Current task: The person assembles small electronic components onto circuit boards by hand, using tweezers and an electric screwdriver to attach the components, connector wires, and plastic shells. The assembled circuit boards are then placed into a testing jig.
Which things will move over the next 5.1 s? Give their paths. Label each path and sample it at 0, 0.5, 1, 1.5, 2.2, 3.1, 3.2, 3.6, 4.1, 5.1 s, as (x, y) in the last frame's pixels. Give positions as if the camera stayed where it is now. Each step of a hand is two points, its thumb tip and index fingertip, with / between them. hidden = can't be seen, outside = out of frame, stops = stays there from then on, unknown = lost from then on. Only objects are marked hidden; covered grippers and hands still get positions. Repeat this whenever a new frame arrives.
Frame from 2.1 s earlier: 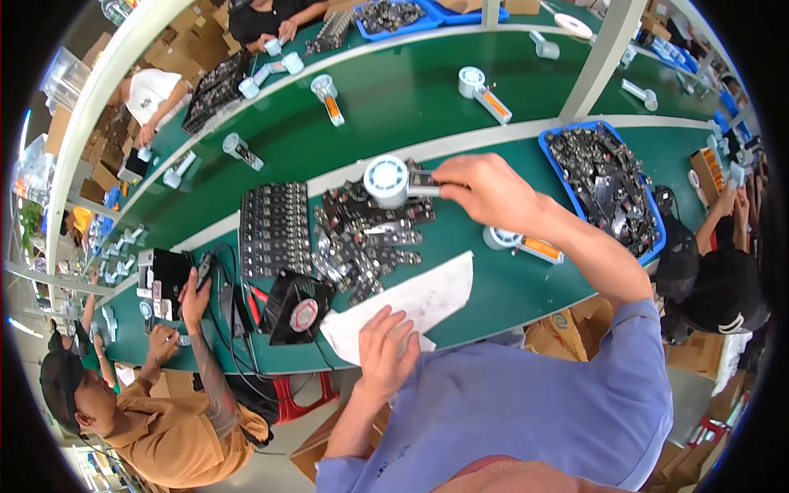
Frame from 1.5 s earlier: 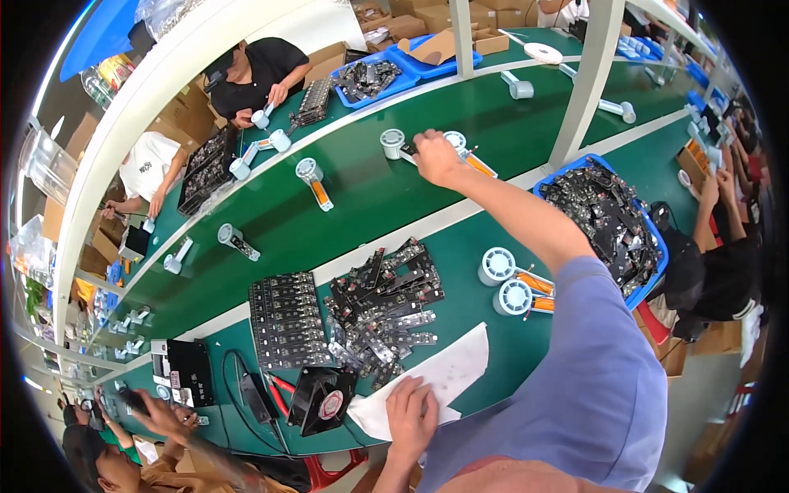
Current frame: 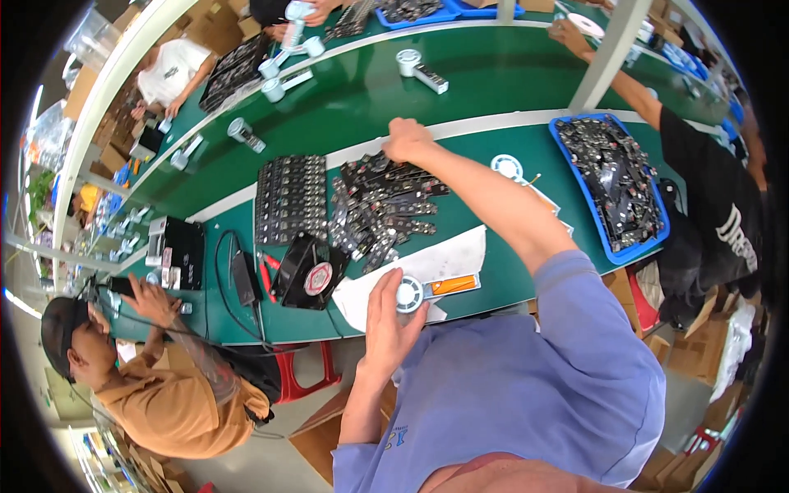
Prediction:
light blue handheld fan shell with orange battery: (432, 290) (445, 287) (455, 289) (449, 294) (448, 293) (454, 290) stops
narrow black circuit board: hidden (409, 173) (474, 249) (462, 261) (461, 269) (456, 266) (456, 265) (456, 270) stops
left hand: (422, 305)/(398, 270) (414, 298)/(410, 279) (436, 292)/(439, 285) (434, 287)/(431, 281) (435, 288)/(435, 281) (436, 283)/(435, 277) stops
right hand: (389, 150)/(395, 137) (399, 145)/(401, 140) (462, 254)/(453, 244) (449, 265)/(446, 257) (447, 278)/(445, 269) (452, 271)/(444, 264) (453, 271)/(445, 263) (452, 277)/(449, 264) stops

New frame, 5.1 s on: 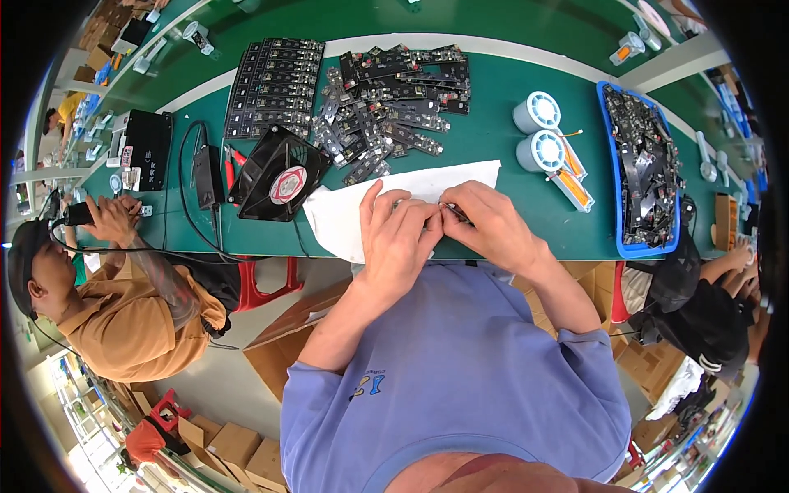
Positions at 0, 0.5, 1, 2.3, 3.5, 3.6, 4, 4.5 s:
narrow black circuit board: (457, 212) (457, 214) (453, 213) (474, 199) (471, 215) (473, 216) (471, 216) (461, 212)
right hand: (446, 215)/(446, 200) (445, 217)/(445, 203) (440, 212)/(442, 200) (462, 207)/(454, 199) (460, 218)/(454, 199) stops

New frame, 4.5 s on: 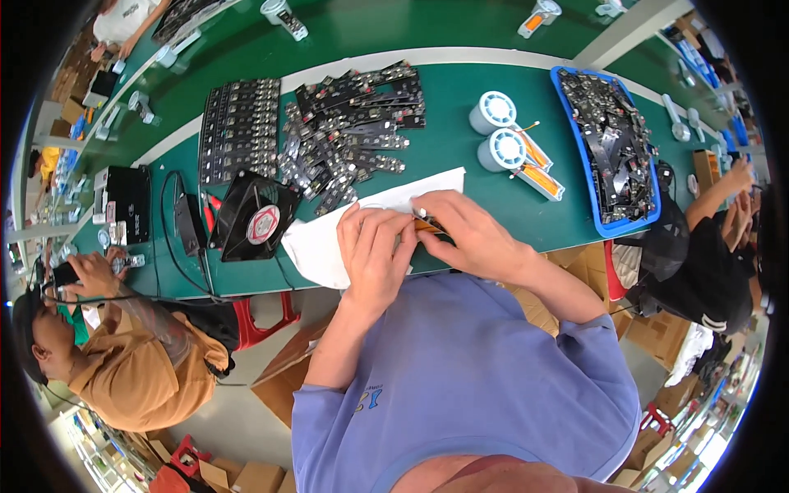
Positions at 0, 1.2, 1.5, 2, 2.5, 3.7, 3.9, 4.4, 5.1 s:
light blue handheld fan shell with orange battery: (419, 227) (405, 229) (407, 228) (398, 225) (420, 18) (378, 12) stops
light blue handheld fan shell with orange battery: (539, 17) (539, 17) (539, 17) (539, 17) (539, 17) outside outside stops
light blue handheld fan shell with orange battery: hidden hidden hidden (617, 43) (617, 43) (617, 43) (617, 43) outside (381, 237)
narrow black circuit board: (432, 224) (417, 227) (414, 225) (414, 224) (435, 18) (392, 13) stops
left hand: (409, 228)/(409, 222) (392, 246)/(398, 230) (399, 240)/(404, 218) (393, 247)/(400, 231) (402, 259)/(406, 245) unknown
right hand: (428, 230)/(420, 211) (434, 241)/(427, 220) (423, 241)/(414, 220) (433, 239)/(417, 220) (433, 27)/(428, 24) outside (525, 9)/outside outside (379, 218)/(366, 181)

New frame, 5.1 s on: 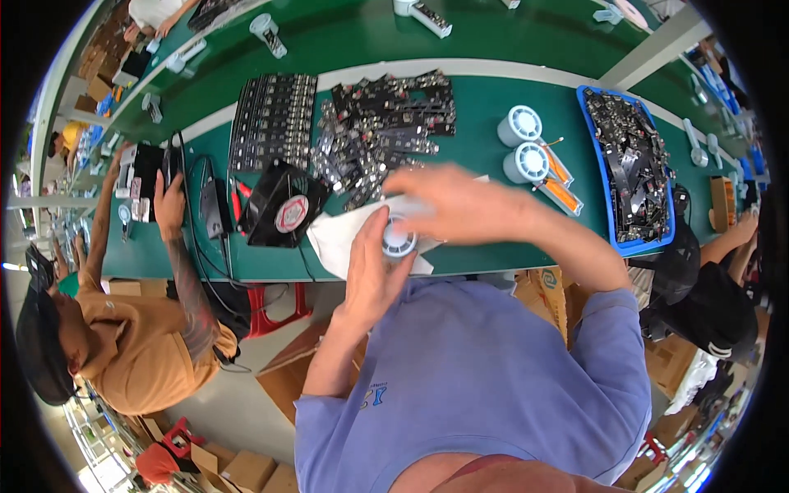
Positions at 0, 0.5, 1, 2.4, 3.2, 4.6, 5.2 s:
light blue handheld fan shell with orange battery: (407, 234) (437, 224) stops
narrow black circuit board: hidden (406, 102) (406, 104) (455, 221) (460, 226) (464, 215) (457, 221)
left hand: (412, 255)/(384, 205) (429, 245)/(433, 227) (433, 234)/(432, 227) (434, 227)/(431, 221) (434, 228)/(434, 221) (434, 234)/(434, 228) (435, 231)/(433, 228)
right hand: (406, 217)/(396, 181) (424, 113)/(420, 100) (415, 112)/(418, 101) (453, 227)/(449, 209) (446, 229)/(447, 213) (455, 224)/(449, 210) (451, 229)/(446, 214)

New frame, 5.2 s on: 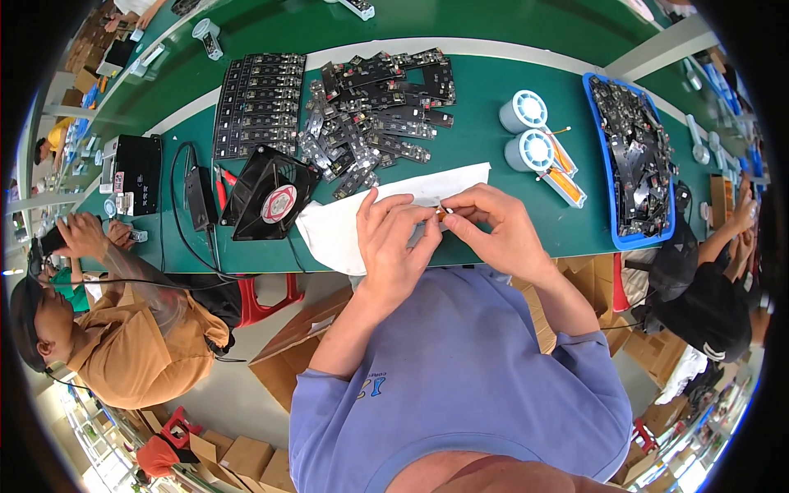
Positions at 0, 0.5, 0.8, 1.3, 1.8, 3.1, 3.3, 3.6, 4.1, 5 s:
narrow black circuit board: (456, 211) hidden hidden hidden hidden (453, 216) (457, 216) (466, 229) (461, 213) (457, 210)
left hand: (432, 220)/(430, 217) (424, 218)/(424, 212) (417, 213)/(415, 208) (421, 210)/(412, 208) (417, 209)/(415, 207) (439, 224)/(440, 217) (442, 223)/(441, 217) (435, 221)/(435, 214) (423, 223)/(426, 211) (419, 228)/(421, 216)
right hand: (449, 219)/(444, 203) (439, 227)/(436, 209) (427, 220)/(428, 201) (426, 215)/(423, 201) (430, 213)/(430, 199) (452, 217)/(454, 200) (452, 217)/(454, 198) (462, 228)/(460, 204) (459, 222)/(457, 200) (460, 220)/(457, 197)

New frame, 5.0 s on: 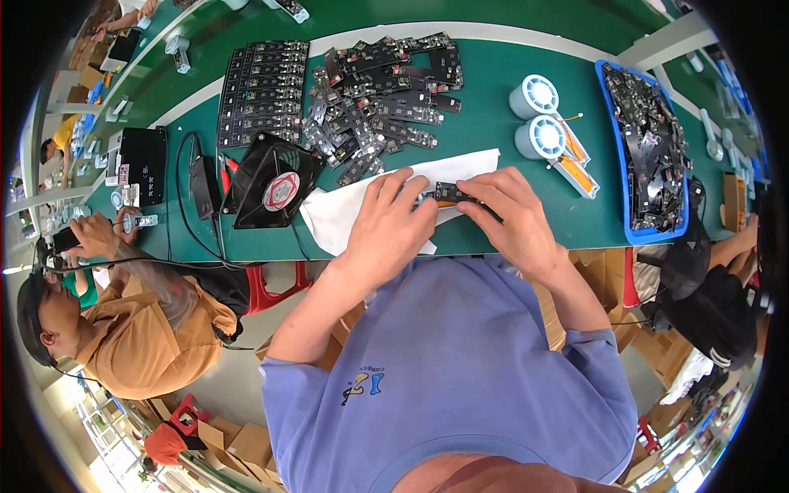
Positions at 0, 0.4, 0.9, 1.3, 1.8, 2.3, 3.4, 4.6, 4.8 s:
light blue handheld fan shell with orange battery: (436, 202) (432, 207) (429, 202) (419, 216) outside outside stops
light blue handheld fan shell with orange battery: (648, 57) (648, 57) (648, 57) (648, 57) (648, 57) (648, 57) (446, 41) (449, 211) (452, 214)
narrow black circuit board: (464, 198) (447, 200) (444, 195) (434, 210) outside outside stops
narrow black circuit board: hidden hidden hidden hidden hidden hidden hidden (428, 74) (435, 89)
left hand: (424, 216)/(427, 205) (432, 220)/(432, 191) (428, 215)/(429, 195) (425, 224)/(429, 196) (432, 237)/(434, 222) (427, 240)/(434, 228) (433, 238)/(407, 196) (435, 214)/(440, 203) (439, 217)/(441, 215)
right hand: (466, 209)/(463, 185) (462, 217)/(454, 193) (459, 214)/(442, 192) (461, 221)/(443, 198) (508, 7)/(504, 0) outside (463, 43)/outside (446, 77)/(444, 67) (451, 100)/(442, 82)

